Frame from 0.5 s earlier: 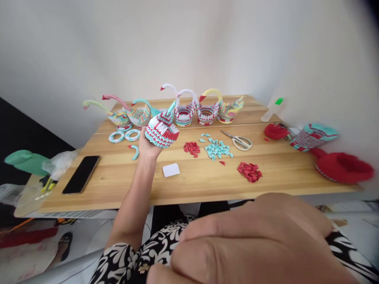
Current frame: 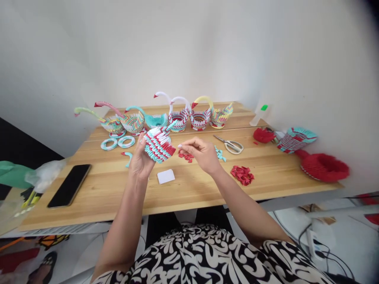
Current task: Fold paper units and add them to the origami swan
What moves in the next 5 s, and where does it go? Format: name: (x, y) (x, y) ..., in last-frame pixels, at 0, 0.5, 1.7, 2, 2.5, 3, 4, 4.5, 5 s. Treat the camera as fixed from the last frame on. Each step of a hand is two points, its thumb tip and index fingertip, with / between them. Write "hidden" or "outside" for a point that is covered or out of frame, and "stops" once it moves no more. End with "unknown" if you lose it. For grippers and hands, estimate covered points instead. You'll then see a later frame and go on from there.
red, white and teal origami swan body: (159, 144) (169, 148) (165, 144) (166, 145) (167, 146) (166, 148) (164, 146) (162, 144) (154, 137)
left hand: (146, 136)/(147, 130) (155, 140)/(151, 128) (154, 136)/(149, 125) (158, 136)/(154, 125) (159, 138)/(155, 126) (161, 138)/(155, 128) (172, 150)/(149, 129) (169, 147)/(143, 129) (159, 142)/(131, 126)
right hand: (181, 147)/(180, 147) (188, 152)/(187, 153) (184, 151)/(188, 147) (183, 153)/(187, 147) (182, 154)/(186, 148) (178, 155)/(183, 145) (175, 148)/(177, 151) (172, 144)/(174, 146) (166, 155)/(165, 142)

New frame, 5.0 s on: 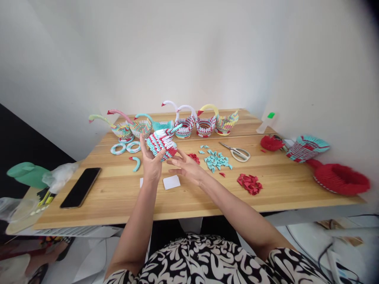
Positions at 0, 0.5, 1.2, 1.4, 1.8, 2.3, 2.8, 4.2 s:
red, white and teal origami swan body: (162, 144) (165, 129) (166, 141) stops
left hand: (166, 149)/(140, 133) (157, 132)/(155, 125) (159, 142)/(160, 145) (159, 143)/(160, 142) (163, 153)/(159, 139) (163, 152)/(161, 141) (158, 149)/(157, 141) (159, 152)/(161, 148)
right hand: (173, 160)/(172, 148) (173, 134)/(174, 125) (172, 138)/(171, 136) (175, 136)/(173, 136) (179, 145)/(176, 138) (180, 144)/(176, 139) (176, 203)/(163, 197) (174, 186)/(174, 188)

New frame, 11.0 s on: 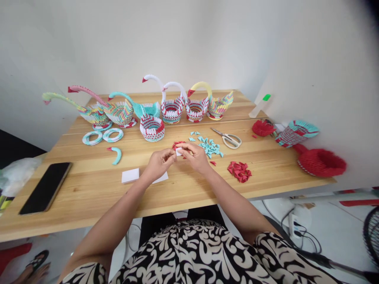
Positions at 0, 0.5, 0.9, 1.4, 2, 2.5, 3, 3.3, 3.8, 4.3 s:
left hand: (175, 156)/(176, 161) (178, 154)/(176, 158) (177, 154)/(176, 159) (180, 155)/(179, 160) (182, 158)/(178, 160) (177, 152)/(175, 150) (174, 149)/(175, 150) (175, 150)/(175, 155) (174, 153)/(176, 157) (176, 154)/(176, 159)
right hand: (179, 150)/(176, 146) (178, 151)/(178, 150) (178, 151)/(178, 150) (180, 150)/(180, 154) (181, 149)/(181, 152) (182, 149)/(178, 145) (181, 151)/(177, 155) (180, 151)/(176, 153) (178, 149)/(179, 151) (179, 149)/(180, 148)

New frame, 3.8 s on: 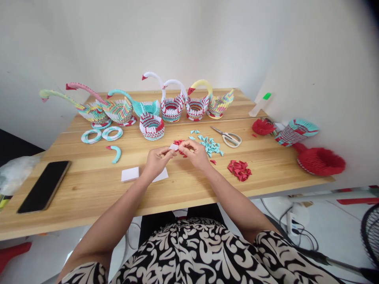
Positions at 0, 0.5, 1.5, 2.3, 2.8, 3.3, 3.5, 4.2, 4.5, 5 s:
small white paper sheet: (174, 147) (175, 148) (176, 151) (175, 152) (175, 152) (176, 154) stops

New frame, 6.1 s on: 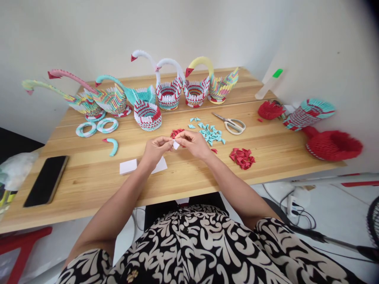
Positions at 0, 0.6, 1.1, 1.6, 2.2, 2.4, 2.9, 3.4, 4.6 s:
small white paper sheet: (176, 145) (177, 146) (173, 136) (173, 135) (178, 140) (177, 141) (177, 141) (177, 141) (174, 142)
left hand: (176, 141)/(174, 142) (175, 142)/(174, 146) (168, 136)/(169, 140) (173, 139)/(172, 144) (179, 144)/(177, 147) (178, 144)/(177, 147) (178, 145)/(176, 147) (177, 141)/(176, 147) (173, 137)/(175, 146)

